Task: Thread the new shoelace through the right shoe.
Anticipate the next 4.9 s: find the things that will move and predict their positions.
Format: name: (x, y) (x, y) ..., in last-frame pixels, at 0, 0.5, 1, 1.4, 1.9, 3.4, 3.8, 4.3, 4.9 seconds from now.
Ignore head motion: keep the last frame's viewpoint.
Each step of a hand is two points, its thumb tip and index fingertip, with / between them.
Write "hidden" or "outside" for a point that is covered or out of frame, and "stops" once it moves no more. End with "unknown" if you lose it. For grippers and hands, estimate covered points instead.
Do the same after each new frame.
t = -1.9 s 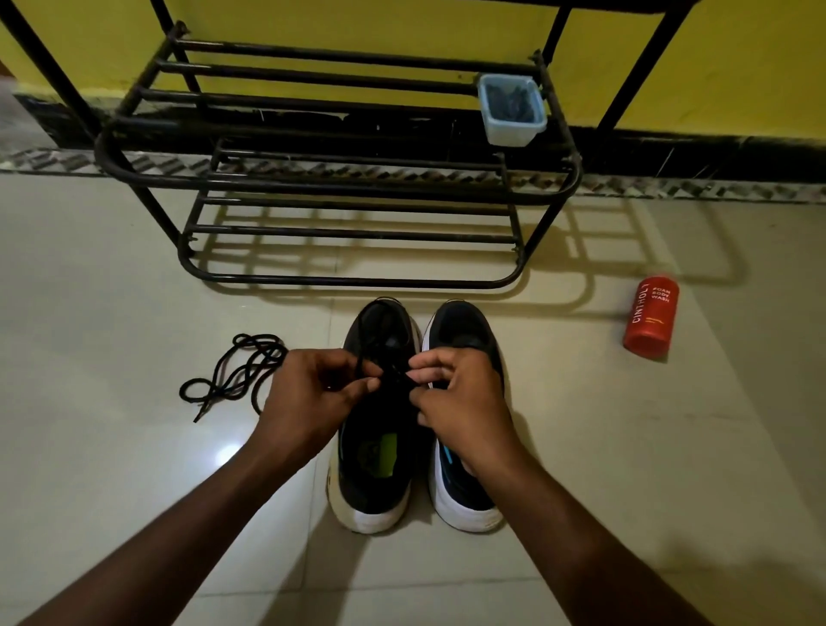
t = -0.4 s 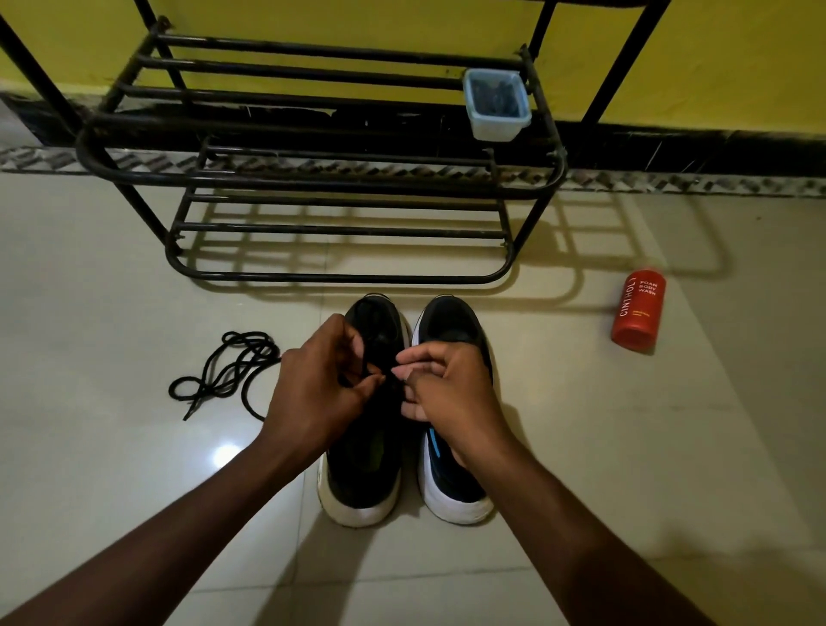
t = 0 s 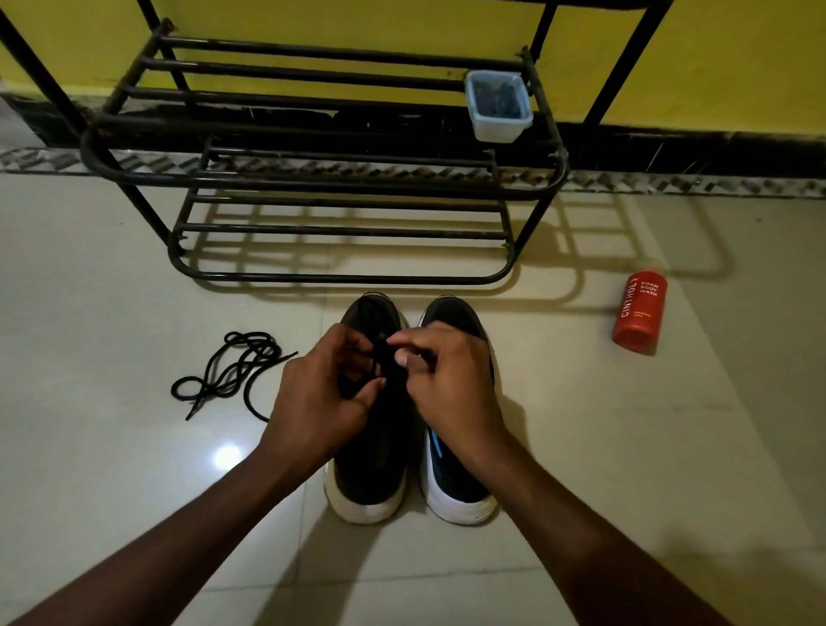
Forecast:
black shoelace: (390, 361) (388, 368) (408, 358) (406, 375) (405, 343) (382, 371) (366, 377) (358, 382) (344, 377)
left hand: (381, 384)/(370, 352) (375, 387)/(343, 343) (376, 385)/(338, 334) (380, 386)/(343, 346) (419, 364)/(413, 325) (346, 398)/(348, 389) (345, 398)/(348, 385) (346, 399)/(350, 385) (329, 370)/(336, 380)
right hand: (413, 349)/(393, 334) (410, 398)/(404, 381) (436, 310)/(428, 346) (423, 377)/(443, 388) (437, 309)/(436, 320) (388, 368)/(393, 362) (365, 377)/(364, 359) (361, 379)/(360, 363) (359, 385)/(370, 339)

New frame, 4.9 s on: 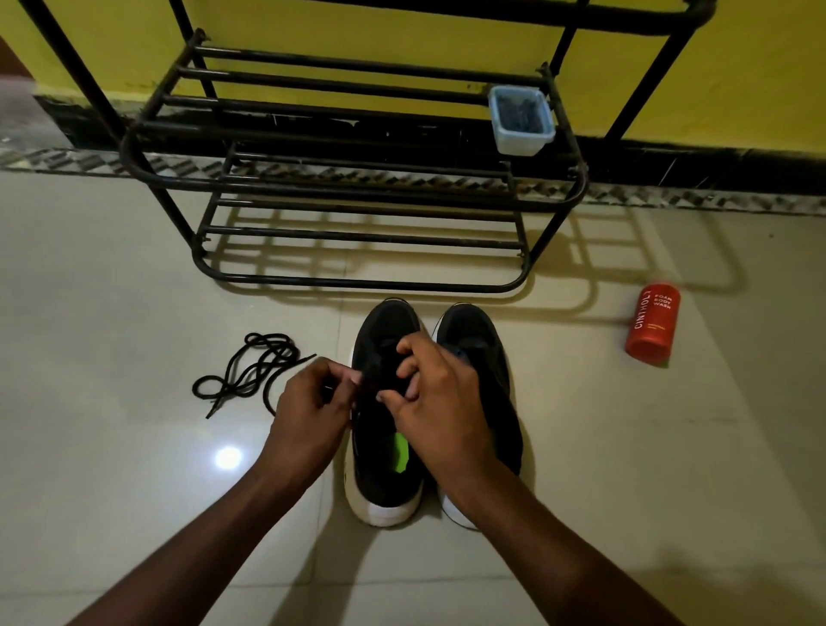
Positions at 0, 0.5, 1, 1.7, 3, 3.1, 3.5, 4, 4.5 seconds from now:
black shoelace: (365, 381) (348, 394) (350, 393) (355, 377) (369, 352) (378, 357) (378, 353) (391, 355) (393, 358)
left hand: (351, 373)/(357, 383) (358, 378)/(348, 383) (356, 367)/(353, 378) (365, 353)/(364, 354) (374, 382)/(369, 372) (380, 390)/(387, 376) (392, 377)/(395, 385) (407, 382)/(410, 384) (404, 390)/(402, 392)
right hand: (380, 389)/(393, 344) (399, 391)/(408, 375) (410, 404)/(411, 384) (386, 399)/(387, 352) (407, 397)/(411, 376) (412, 394)/(417, 377) (415, 398)/(419, 370) (416, 395)/(419, 371) (425, 382)/(414, 377)

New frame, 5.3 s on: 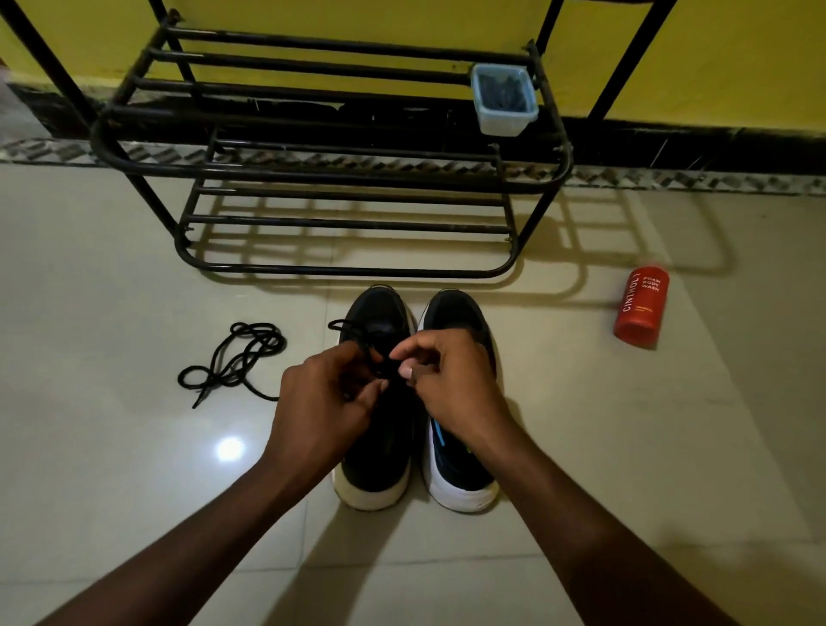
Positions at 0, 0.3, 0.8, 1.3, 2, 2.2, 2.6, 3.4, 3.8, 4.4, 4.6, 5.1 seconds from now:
black shoelace: (378, 346) (408, 375) (411, 358) (417, 359) (388, 329) (388, 337) (389, 284) (390, 250) (393, 241) (391, 246) (387, 284) (366, 374)
left hand: (383, 382)/(383, 366) (376, 384)/(355, 367) (377, 380)/(357, 389) (370, 346)/(348, 384) (354, 320)/(374, 270) (369, 285)/(387, 269) (357, 186)/(334, 130) (379, 157)/(388, 155) (384, 149)/(391, 148) (377, 149)/(382, 152) (340, 174)/(351, 187) (311, 411)/(324, 418)
right hand: (407, 365)/(390, 353) (440, 322)/(421, 322) (439, 319)/(442, 349) (444, 283)/(449, 319) (469, 277)/(468, 236) (458, 265)/(474, 213) (464, 181)/(464, 175) (421, 159)/(428, 134) (418, 163)/(425, 139) (424, 167)/(426, 147) (447, 179)/(441, 177) (397, 390)/(398, 353)

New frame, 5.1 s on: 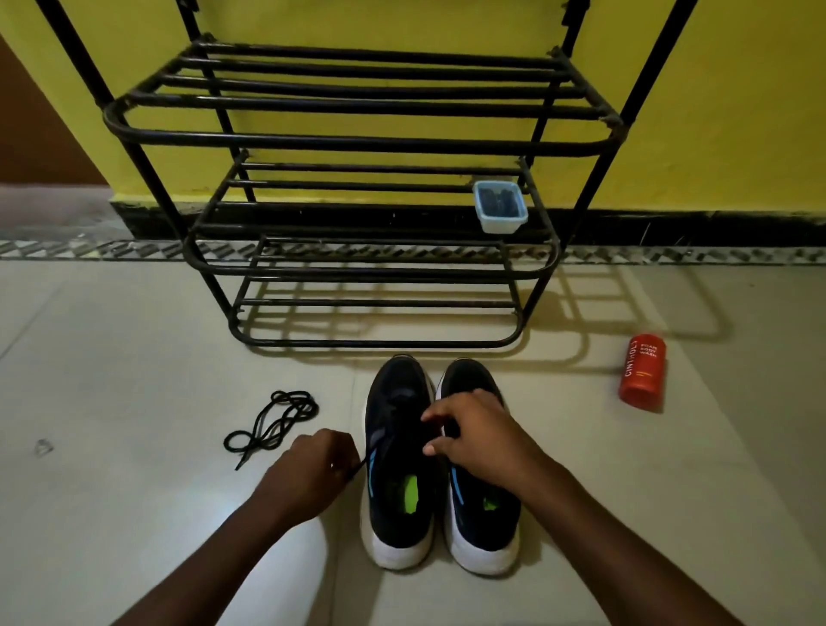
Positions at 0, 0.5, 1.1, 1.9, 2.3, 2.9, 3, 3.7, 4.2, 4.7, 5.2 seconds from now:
black shoelace: (391, 436) (411, 436) (381, 431) (380, 430) (418, 409) (419, 416) (419, 418) (400, 420) (403, 431) (402, 439) (402, 440)
left hand: (343, 471)/(354, 478) (423, 401)/(423, 421) (363, 372)/(366, 376) (364, 368)/(358, 387) (410, 409)/(402, 417) (417, 425)/(398, 418) (417, 429)/(392, 421) (371, 394)/(373, 411) (374, 422)/(349, 428) (360, 430)/(339, 436) (358, 432)/(337, 436)
right hand: (419, 450)/(419, 417) (433, 421)/(437, 432) (396, 443)/(388, 420) (400, 425)/(401, 424) (442, 383)/(433, 380) (443, 394)/(431, 397) (443, 397)/(430, 399) (429, 414)/(446, 434) (461, 427)/(475, 445) (480, 440)/(496, 459) (481, 444)/(497, 459)

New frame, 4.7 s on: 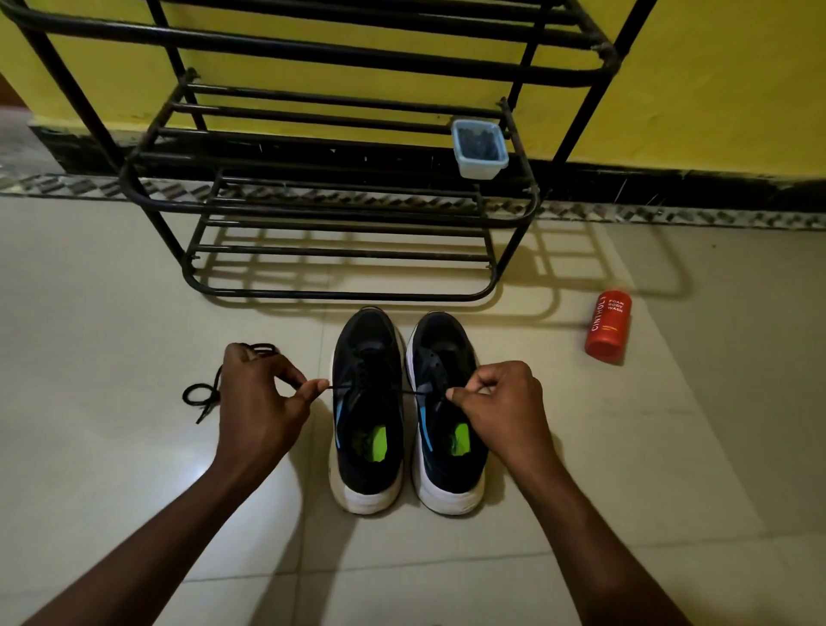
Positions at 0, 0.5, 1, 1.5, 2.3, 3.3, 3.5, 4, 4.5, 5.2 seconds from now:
black shoelace: (372, 388) (373, 390) (375, 391) (363, 378) (377, 359) (378, 360) (376, 361) (375, 358) (386, 357) (376, 363)
left hand: (329, 380)/(306, 386) (327, 382)/(305, 387) (330, 389)/(308, 391) (349, 344)/(358, 371) (371, 367)/(366, 350) (344, 350)/(352, 342) (334, 343)/(334, 347) (370, 330)/(370, 337) (383, 336)/(380, 350) (370, 358)/(367, 348)
right hand: (451, 389)/(466, 407) (452, 393)/(467, 407) (445, 394)/(458, 407) (401, 371)/(391, 378) (389, 348)/(392, 342) (413, 353)/(409, 350) (423, 357)/(417, 349) (399, 353)/(382, 346) (408, 342)/(399, 343) (389, 356)/(385, 343)

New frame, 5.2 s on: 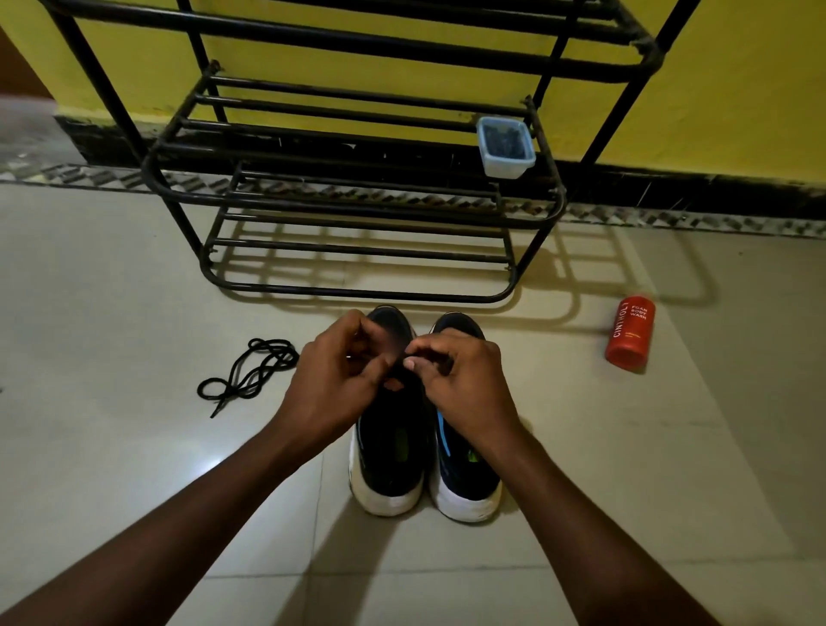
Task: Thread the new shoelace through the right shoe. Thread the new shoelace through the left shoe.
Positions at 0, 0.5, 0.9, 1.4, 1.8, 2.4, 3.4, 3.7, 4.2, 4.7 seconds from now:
black shoelace: (398, 364) (393, 359) (388, 379) (388, 383) (389, 385) (386, 387) (380, 387) stops
black shoelace: (248, 372) (248, 372) (248, 372) (248, 372) (248, 372) (248, 372) (225, 373) (225, 378) (258, 375) (277, 436)
left hand: (390, 358)/(387, 348) (381, 358)/(389, 349) (304, 388)/(337, 373) (295, 398)/(326, 380) (297, 403)/(326, 385) (309, 400)/(329, 388) (213, 400)/(222, 393) (263, 332)/(258, 331) (215, 313)/(213, 314) (323, 393)/(327, 422)
right hand: (409, 357)/(405, 344) (406, 353)/(402, 341) (452, 377)/(448, 363) (463, 393)/(457, 392) (463, 395)/(461, 394) (444, 399)/(450, 393) (319, 391)/(317, 359) (288, 363)/(276, 307) (356, 330)/(358, 320) (344, 347)/(348, 316)

